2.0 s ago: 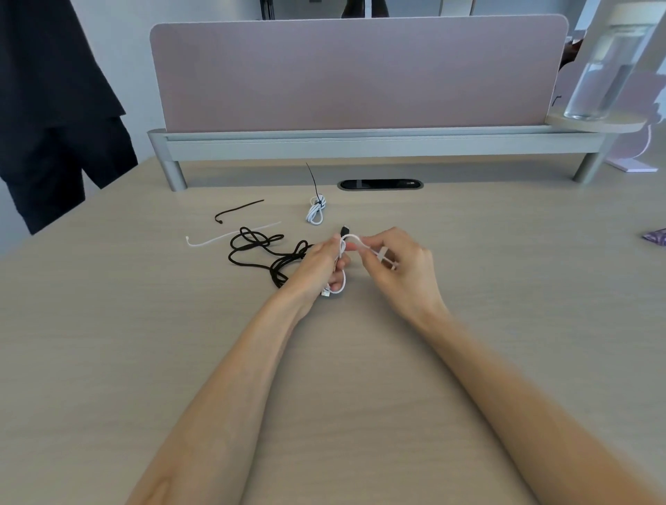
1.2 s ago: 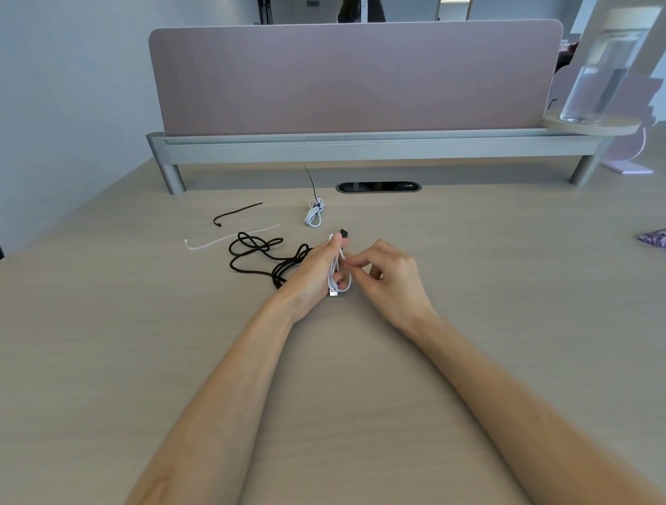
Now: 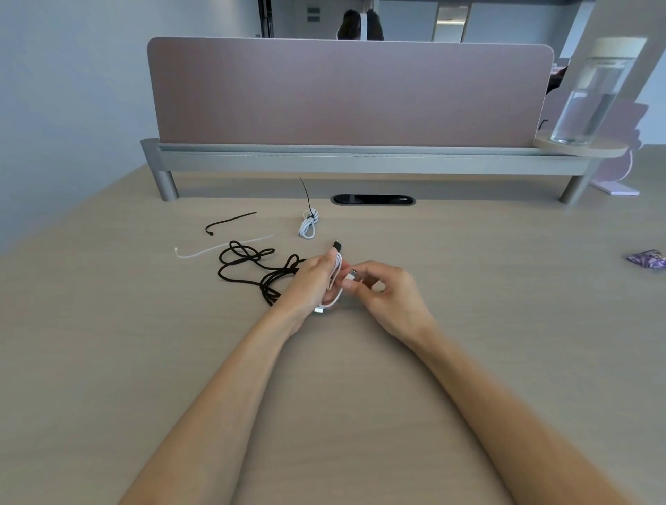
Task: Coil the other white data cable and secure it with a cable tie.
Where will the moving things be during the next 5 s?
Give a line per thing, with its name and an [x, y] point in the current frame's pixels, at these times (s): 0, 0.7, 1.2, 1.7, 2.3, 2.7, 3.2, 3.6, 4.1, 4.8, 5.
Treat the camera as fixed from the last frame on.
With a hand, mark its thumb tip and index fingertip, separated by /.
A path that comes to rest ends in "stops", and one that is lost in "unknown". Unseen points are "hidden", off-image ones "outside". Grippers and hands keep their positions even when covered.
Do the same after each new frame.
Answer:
white data cable: [335, 283] [355, 274] [354, 279] [360, 282] [341, 265] [310, 242] [313, 245] [323, 234] [355, 260] [352, 293] [350, 293]
black cable tie: [229, 220] [229, 220] [229, 220] [229, 220] [229, 220] [229, 220] [240, 213] [244, 167] [295, 250] [338, 286] [342, 285]
left hand: [334, 250]/[348, 273] [337, 260]/[350, 261] [349, 257]/[349, 254] [349, 257]/[357, 259] [328, 243]/[333, 245] [233, 229]/[237, 221] [223, 231]/[221, 219] [226, 198]/[245, 176] [283, 251]/[297, 251] [343, 289]/[339, 279] [338, 287]/[340, 282]
right hand: [344, 282]/[341, 279] [347, 284]/[347, 273] [354, 260]/[363, 280] [364, 261]/[374, 275] [349, 254]/[357, 260] [322, 229]/[329, 235] [326, 233]/[334, 236] [339, 229]/[347, 232] [368, 252]/[381, 255] [361, 269]/[372, 280] [352, 260]/[360, 277]

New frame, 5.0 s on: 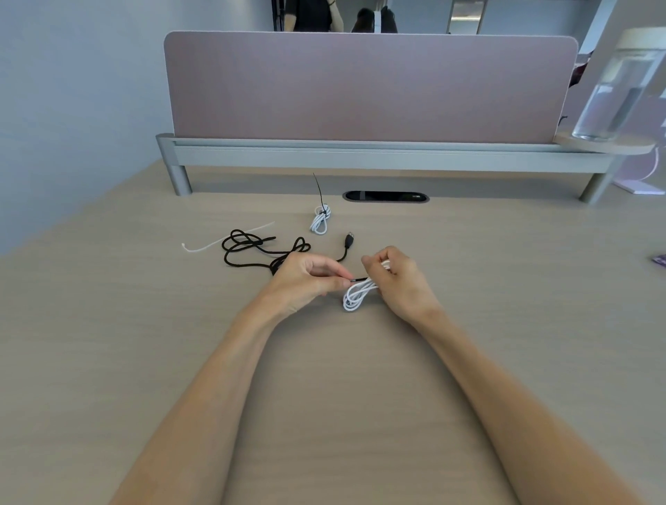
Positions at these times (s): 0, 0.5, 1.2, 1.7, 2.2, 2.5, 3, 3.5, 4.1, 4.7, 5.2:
white data cable: [362, 289] [363, 290] [357, 291] [364, 288] [360, 284] [354, 290] [354, 294] [361, 295] [366, 289] [362, 280] [360, 274]
black cable tie: [359, 279] [350, 266] [353, 258] [337, 265] [360, 286] [363, 308] [380, 316] [385, 323] [379, 306] [367, 293] [368, 283]
left hand: [351, 283]/[353, 278] [340, 268]/[348, 264] [329, 240]/[331, 237] [317, 251]/[315, 259] [337, 252]/[332, 262] [358, 271]/[351, 276] [362, 283]/[355, 283] [373, 298]/[361, 295] [365, 289]/[356, 291] [359, 282]/[349, 283] [356, 277]/[347, 278]
right hand: [364, 256]/[373, 274] [365, 256]/[382, 282] [364, 259]/[372, 283] [366, 255]/[376, 278] [365, 252]/[373, 276] [359, 258]/[369, 279] [360, 258]/[370, 281] [364, 263]/[377, 276] [378, 267]/[377, 279] [374, 283]/[375, 292] [374, 291]/[371, 297]

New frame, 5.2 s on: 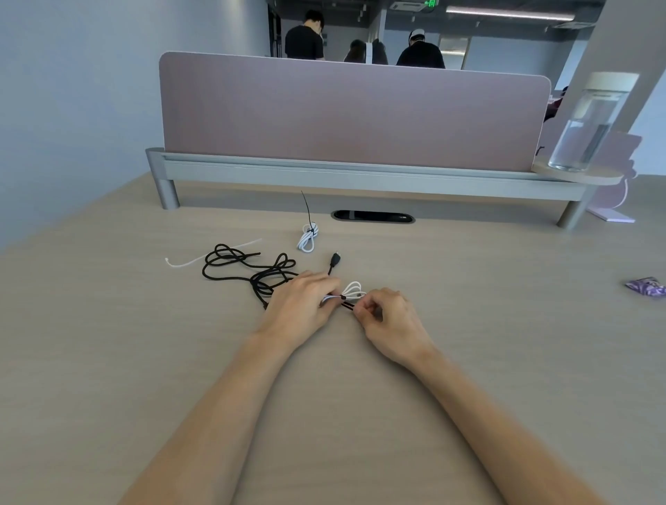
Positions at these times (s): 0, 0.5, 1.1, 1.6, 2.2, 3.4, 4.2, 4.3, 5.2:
white data cable: [346, 294] [344, 294] [344, 293] [343, 292] [336, 297] [351, 309] [344, 306] [344, 306] [354, 264]
black cable tie: [350, 304] [347, 303] [347, 303] [346, 301] [352, 305] [353, 290] [347, 279] [347, 278] [342, 236]
left hand: [341, 296]/[332, 298] [339, 297]/[332, 297] [340, 298]/[331, 299] [339, 295]/[334, 298] [340, 297]/[336, 299] [348, 302]/[347, 295] [336, 323]/[340, 289] [331, 319]/[337, 300] [342, 269]/[345, 272]
right hand: [358, 311]/[355, 317] [364, 310]/[359, 313] [360, 307]/[353, 309] [350, 293]/[344, 301] [335, 281]/[330, 285] [353, 257]/[347, 256] [373, 274]/[365, 262] [375, 287]/[365, 277] [374, 267]/[367, 253]

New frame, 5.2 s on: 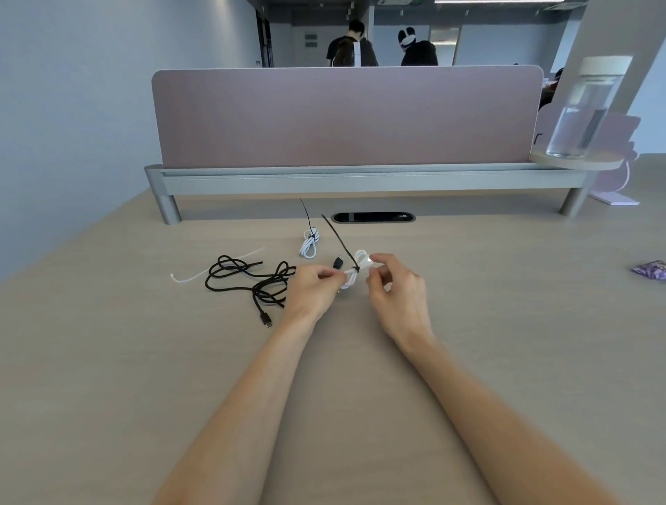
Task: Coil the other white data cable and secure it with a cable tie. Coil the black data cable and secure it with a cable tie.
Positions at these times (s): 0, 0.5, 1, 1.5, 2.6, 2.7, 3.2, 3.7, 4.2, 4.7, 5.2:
white data cable: [356, 270] [341, 241] stops
black cable tie: [341, 244] [336, 220] [350, 221] stops
black data cable: [257, 284] [257, 284] [257, 284] [261, 295] [269, 297] [270, 297] [277, 292] [277, 294] [285, 289] [342, 302] [345, 308]
left hand: [345, 274]/[348, 277] [339, 250]/[329, 247] [327, 269]/[316, 271] [340, 307]/[338, 308] [341, 306]/[338, 313] [339, 306]/[336, 312] [340, 304]/[334, 311] [337, 302]/[333, 305] stops
right hand: [376, 270]/[368, 257] [375, 274]/[367, 268] [375, 279]/[367, 277] [347, 307]/[341, 305] [375, 306]/[367, 310] [400, 300]/[393, 305] [412, 296]/[410, 292] [351, 317]/[351, 306] [409, 301]/[406, 292] [419, 297]/[414, 294] [334, 326]/[338, 307]

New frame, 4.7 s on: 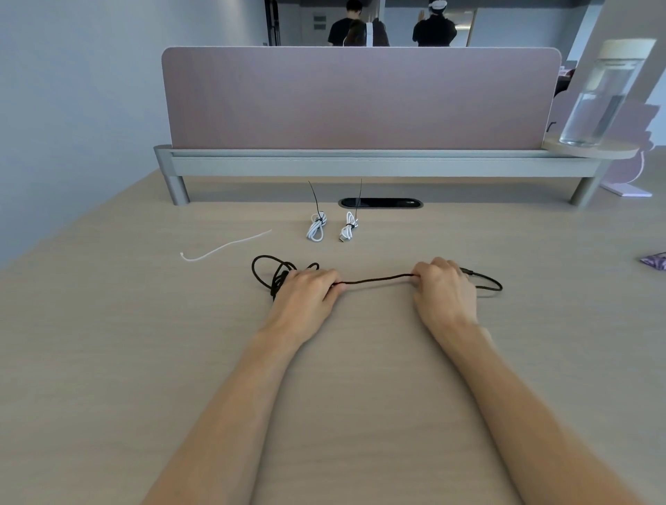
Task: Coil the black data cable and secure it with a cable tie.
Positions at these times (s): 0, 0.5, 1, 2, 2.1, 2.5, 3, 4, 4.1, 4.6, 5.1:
black data cable: [349, 282] [351, 288] [354, 287] [356, 281] [352, 284] [365, 285] [360, 283] [349, 279] [349, 286] [339, 284] [340, 270]
left hand: [343, 282]/[335, 289] [343, 280]/[338, 286] [347, 283]/[341, 290] [349, 284]/[342, 282] [355, 285]/[349, 285] [317, 262]/[325, 270] [334, 288]/[362, 265] [291, 279]/[317, 265] [304, 282]/[332, 279] [298, 282]/[312, 273] [315, 247]/[309, 268]
right hand: [424, 280]/[420, 277] [341, 305]/[345, 288] [360, 292]/[357, 291] [368, 286]/[369, 277] [357, 292]/[353, 290] [417, 273]/[409, 272] [374, 294]/[364, 284] [403, 280]/[410, 284] [410, 281]/[410, 275] [362, 283]/[364, 291] [375, 271]/[381, 282]

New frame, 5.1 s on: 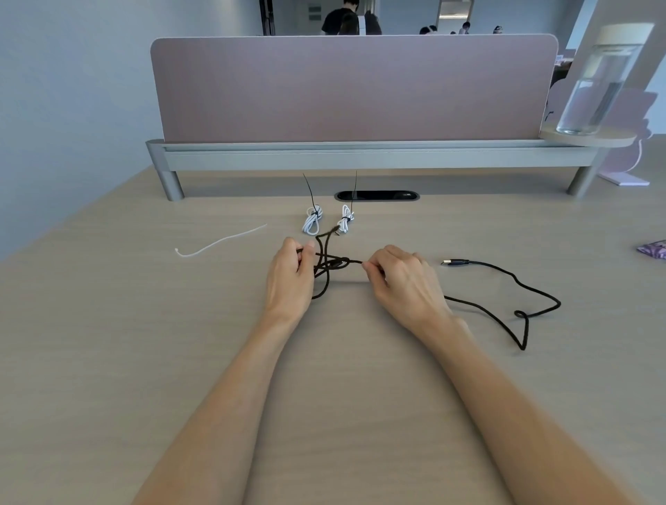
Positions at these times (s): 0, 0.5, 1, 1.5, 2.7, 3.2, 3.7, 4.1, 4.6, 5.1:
black data cable: [336, 263] [338, 272] [345, 258] [339, 269] [327, 277] [324, 280] [327, 273] [340, 268] [325, 271] [331, 273]
left hand: [310, 240]/[304, 262] [324, 245]/[315, 260] [314, 235]/[302, 249] [319, 247]/[308, 247] [313, 264]/[315, 263] [311, 263]/[308, 255] [306, 274]/[319, 259] [331, 269]/[321, 247] [306, 270]/[316, 251] [324, 243]/[320, 257]
right hand: [370, 263]/[377, 274] [341, 277]/[342, 272] [376, 257]/[367, 261] [389, 266]/[380, 269] [360, 292]/[348, 267] [337, 282]/[344, 289] [366, 288]/[356, 265] [357, 265]/[349, 271] [378, 249]/[375, 263] [341, 270]/[340, 277]

